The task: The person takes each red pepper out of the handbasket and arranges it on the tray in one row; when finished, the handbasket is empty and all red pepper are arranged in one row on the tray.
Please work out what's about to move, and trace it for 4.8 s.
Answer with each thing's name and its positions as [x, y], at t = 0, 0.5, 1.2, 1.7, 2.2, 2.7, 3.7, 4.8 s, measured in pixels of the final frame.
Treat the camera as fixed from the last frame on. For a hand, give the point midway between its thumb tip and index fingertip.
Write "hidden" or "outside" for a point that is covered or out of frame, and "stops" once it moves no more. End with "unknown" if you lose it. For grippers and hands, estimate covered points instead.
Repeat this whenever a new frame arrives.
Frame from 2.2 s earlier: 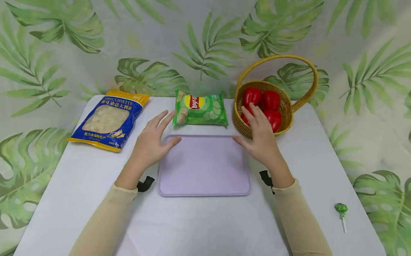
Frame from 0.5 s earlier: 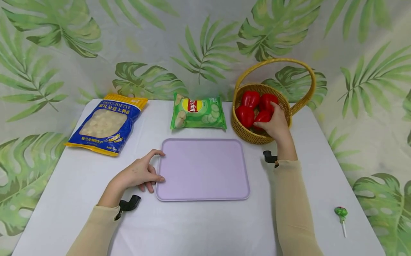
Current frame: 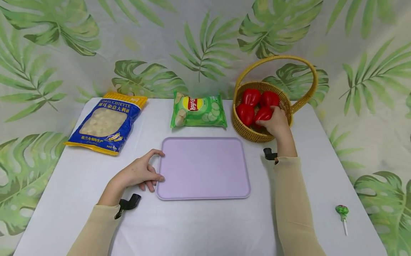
red pepper: [263, 116] [263, 116] [267, 112] [242, 114] [209, 125] [184, 137] [169, 144] [169, 145]
right hand: [266, 114] [265, 112] [270, 108] [245, 111] [212, 122] [185, 135] [169, 142] [226, 100]

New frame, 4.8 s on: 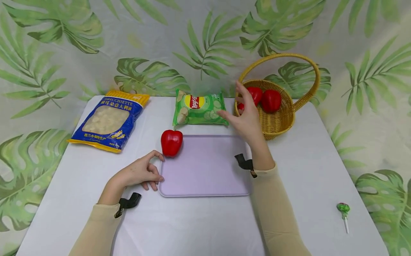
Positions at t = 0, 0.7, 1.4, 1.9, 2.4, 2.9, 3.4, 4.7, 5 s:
red pepper: [241, 108] [241, 108] [247, 110] [247, 109] [247, 110] [247, 109] [248, 110] [243, 111] [228, 117]
right hand: [229, 98] [258, 97] [251, 103] [249, 106] [248, 107] [248, 108] [249, 107] [247, 107] [233, 113]

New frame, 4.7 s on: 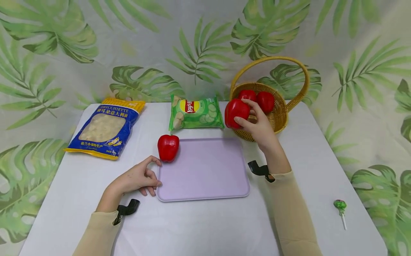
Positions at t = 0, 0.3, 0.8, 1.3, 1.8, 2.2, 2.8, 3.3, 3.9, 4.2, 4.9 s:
red pepper: [236, 114] [222, 120] [207, 129] [195, 137] [190, 144] stops
right hand: [241, 109] [227, 116] [210, 124] [197, 133] [193, 139] [192, 141] [207, 126] [259, 89] [272, 82] [269, 88] [267, 95]

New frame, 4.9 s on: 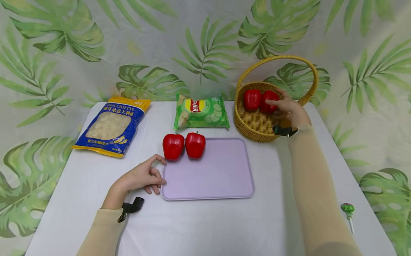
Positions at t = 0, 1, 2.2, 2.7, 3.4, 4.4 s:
red pepper: [269, 102] [268, 100] [274, 92] [271, 92] [238, 117] [216, 142]
right hand: [273, 95] [270, 97] [277, 88] [273, 88] [242, 115] [219, 140]

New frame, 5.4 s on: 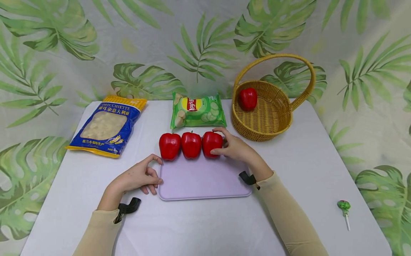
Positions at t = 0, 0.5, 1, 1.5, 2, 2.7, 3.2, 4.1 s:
right hand: [215, 140] [241, 111] [260, 81] [259, 82] [255, 89] [253, 92] stops

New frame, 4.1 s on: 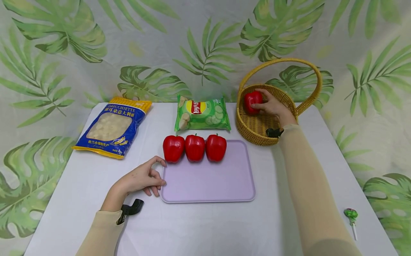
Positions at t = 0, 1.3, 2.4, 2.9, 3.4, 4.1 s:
red pepper: [253, 102] [263, 93] [250, 122] [243, 147] [239, 151] [237, 151]
right hand: [256, 98] [265, 88] [256, 117] [248, 142] [242, 147] [239, 146]

